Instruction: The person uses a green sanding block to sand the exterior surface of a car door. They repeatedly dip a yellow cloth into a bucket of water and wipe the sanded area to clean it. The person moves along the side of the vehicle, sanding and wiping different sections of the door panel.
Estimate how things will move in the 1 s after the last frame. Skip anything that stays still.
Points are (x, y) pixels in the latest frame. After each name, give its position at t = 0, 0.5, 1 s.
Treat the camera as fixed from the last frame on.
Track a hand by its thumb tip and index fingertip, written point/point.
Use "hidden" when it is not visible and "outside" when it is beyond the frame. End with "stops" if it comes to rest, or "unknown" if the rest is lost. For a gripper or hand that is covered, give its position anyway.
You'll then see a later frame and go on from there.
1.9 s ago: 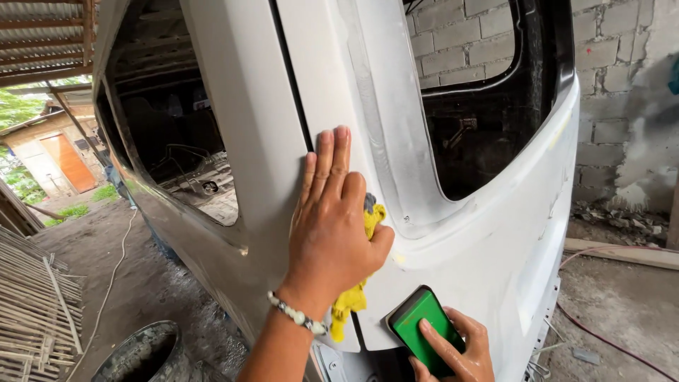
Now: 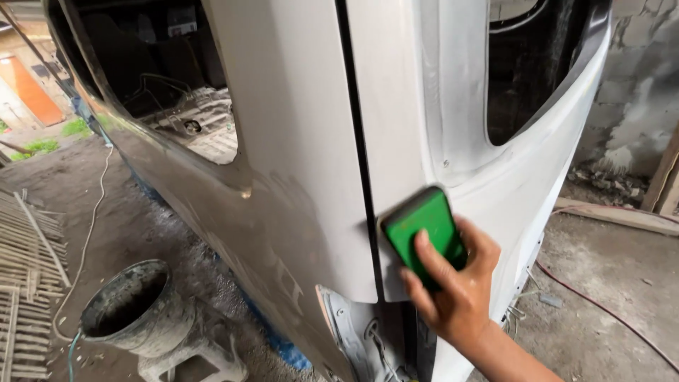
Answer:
green sanding block: (426, 240) (428, 309) (488, 269)
right hand: (405, 283)/(418, 250) (422, 324)/(433, 299) (456, 287)/(482, 257)

